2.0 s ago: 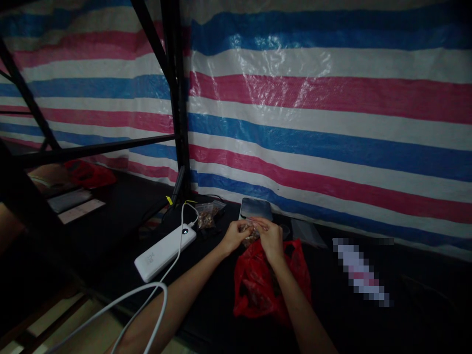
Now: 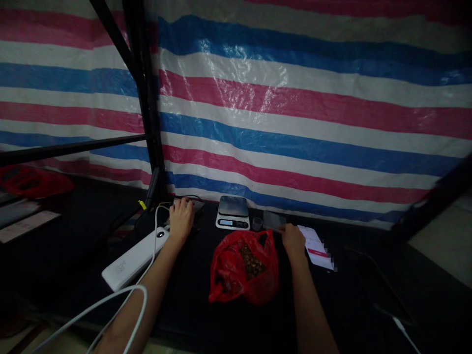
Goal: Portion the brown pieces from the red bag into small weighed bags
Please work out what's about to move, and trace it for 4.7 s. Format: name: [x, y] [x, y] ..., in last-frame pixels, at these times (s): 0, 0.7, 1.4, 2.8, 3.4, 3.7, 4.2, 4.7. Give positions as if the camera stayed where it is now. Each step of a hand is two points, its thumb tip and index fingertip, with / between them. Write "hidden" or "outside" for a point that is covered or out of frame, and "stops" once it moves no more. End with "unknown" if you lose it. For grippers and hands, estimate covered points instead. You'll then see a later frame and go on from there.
small clear zip bag: [193, 206] [180, 214] stops
small clear zip bag: [274, 220] [219, 211] [224, 213] [225, 221] [227, 216] [226, 217] [227, 215] [233, 214]
left hand: [194, 208]/[193, 204] [228, 227]/[228, 225] [229, 226]/[232, 228] [228, 229]/[227, 226] stops
right hand: [283, 229]/[282, 229] [230, 222]/[227, 216] [232, 223]/[230, 219] [231, 225]/[228, 224] [231, 226]/[228, 228] [230, 226]/[227, 227] [234, 225]/[230, 224] [236, 226]/[232, 224]

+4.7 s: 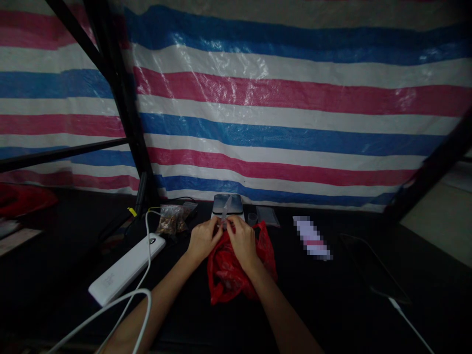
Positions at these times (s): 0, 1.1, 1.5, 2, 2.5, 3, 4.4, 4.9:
red plastic bag: [236, 267] [236, 267] [236, 267] [236, 267] [236, 267] [242, 266] [239, 257] [235, 263]
small clear zip bag: [225, 212] [220, 227] [218, 226] [217, 218] [227, 201] stops
small clear plastic scoop cup: [251, 217] [251, 217] [251, 217] [253, 218] [254, 219] [250, 224] [244, 250] [254, 211]
left hand: [221, 226]/[219, 227] [226, 238]/[224, 215] [223, 233]/[220, 214] [224, 229]/[218, 209] [233, 207]/[228, 194] [231, 238]/[221, 224] [223, 234]/[224, 237] [226, 208]/[223, 195]
right hand: [229, 224]/[225, 222] [223, 225]/[220, 223] [224, 223]/[221, 221] [247, 211]/[241, 207] [254, 222]/[256, 214] [251, 231]/[249, 217] [247, 262]/[244, 246] [255, 215]/[257, 205]

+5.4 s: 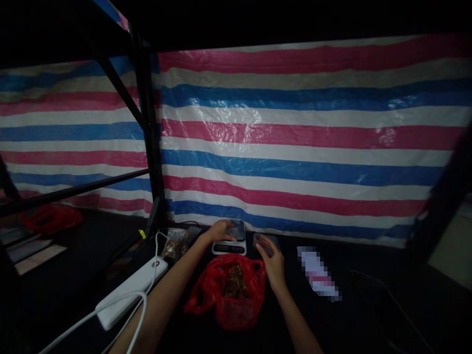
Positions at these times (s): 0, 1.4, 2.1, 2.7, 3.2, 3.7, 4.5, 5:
small clear zip bag: [234, 230] [238, 248] [232, 228] [227, 231] [227, 231] [227, 231] [227, 231] [233, 227]
small clear plastic scoop cup: [260, 241] [251, 244] [254, 242] [242, 272] [235, 285] [238, 280] [250, 239] [253, 239]
left hand: [236, 241]/[235, 227] [246, 253]/[249, 246] [236, 234]/[234, 221] [195, 286]/[184, 323] [228, 300]/[222, 296] [217, 284]/[221, 283] [218, 303]/[216, 287] [238, 227]/[241, 220]
right hand: [258, 244]/[260, 235] [255, 250]/[256, 234] [257, 248]/[255, 238] [249, 275]/[236, 262] [242, 284]/[226, 285] [236, 292]/[229, 277] [247, 242]/[249, 232] [250, 244]/[252, 234]

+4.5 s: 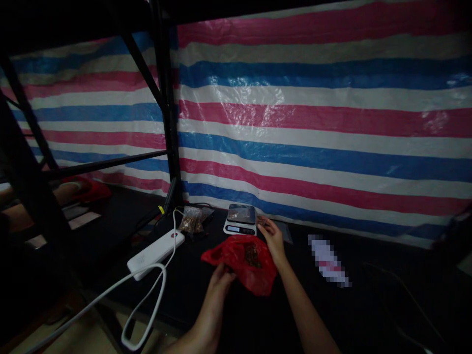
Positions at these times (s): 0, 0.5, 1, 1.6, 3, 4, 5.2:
small clear zip bag: [240, 212] [246, 209] [246, 213] [255, 221] [243, 209] [235, 212] [235, 212]
small clear plastic scoop cup: [263, 221] [264, 221] [264, 222] [273, 214] [272, 219] [256, 248] [253, 250]
left hand: [231, 271]/[229, 258] [251, 209]/[254, 203] [252, 217]/[252, 209] [261, 221]/[268, 218] [247, 211]/[245, 202] [236, 261]/[234, 243] [243, 260]/[244, 247]
right hand: [259, 224]/[261, 215] [262, 226]/[264, 217] [262, 224]/[263, 217] [274, 218]/[275, 208] [273, 221]/[274, 213] [261, 252]/[253, 238] [259, 256]/[249, 248]

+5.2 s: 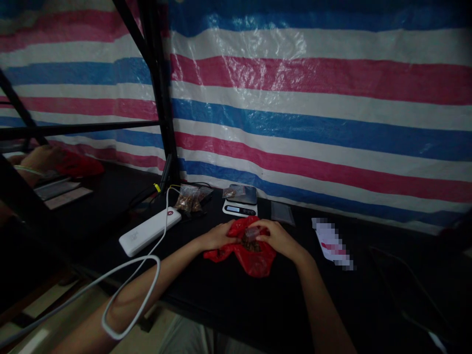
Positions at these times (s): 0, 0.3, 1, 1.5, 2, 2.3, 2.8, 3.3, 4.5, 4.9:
red plastic bag: [247, 247] [242, 262] [245, 281] [254, 284] [264, 275] [266, 269] [258, 257] [253, 255] stops
small clear zip bag: [237, 193] [237, 193] [237, 193] [237, 193] [237, 193] [237, 193] [237, 193] [237, 193] [256, 205] [254, 204]
small clear plastic scoop cup: [253, 232] [252, 239] [262, 268] [283, 274] [277, 267] [277, 259] [276, 245] [269, 198] stops
left hand: [241, 241]/[243, 229] [238, 229]/[238, 241] [237, 232]/[238, 234] [243, 240]/[249, 222] [250, 225]/[261, 227] [251, 220]/[261, 220] [238, 221]/[245, 210] [229, 203]/[231, 213] [260, 200]/[266, 196] [260, 203]/[266, 200]
right hand: [259, 238]/[249, 229] [255, 243]/[245, 234] [272, 285]/[264, 261] [293, 285]/[285, 271] [285, 278]/[270, 260] [273, 269]/[265, 248] [275, 256]/[274, 239] [267, 198]/[268, 193] [281, 199]/[279, 191] [278, 198]/[280, 188]

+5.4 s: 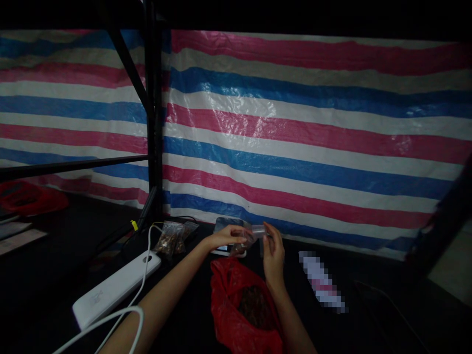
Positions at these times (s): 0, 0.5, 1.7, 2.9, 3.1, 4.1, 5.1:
red plastic bag: [245, 309] [245, 309] [236, 312] [229, 300] [235, 308] [234, 299] [234, 299]
small clear zip bag: [241, 243] [235, 225] [225, 228] [225, 228] [225, 228] [237, 227] [250, 248]
small clear plastic scoop cup: [259, 231] [274, 235] [249, 303] [243, 248] [247, 235] [265, 237] [264, 235]
left hand: [247, 241]/[253, 235] [240, 229]/[237, 215] [234, 262]/[234, 269] [219, 246]/[223, 251] [235, 266]/[237, 272] [241, 232]/[241, 224] [256, 245]/[256, 242]
right hand: [267, 236]/[265, 225] [277, 237]/[278, 231] [265, 317]/[249, 295] [242, 257]/[243, 240] [247, 241]/[250, 229] [269, 239]/[268, 234] [270, 236]/[264, 227]

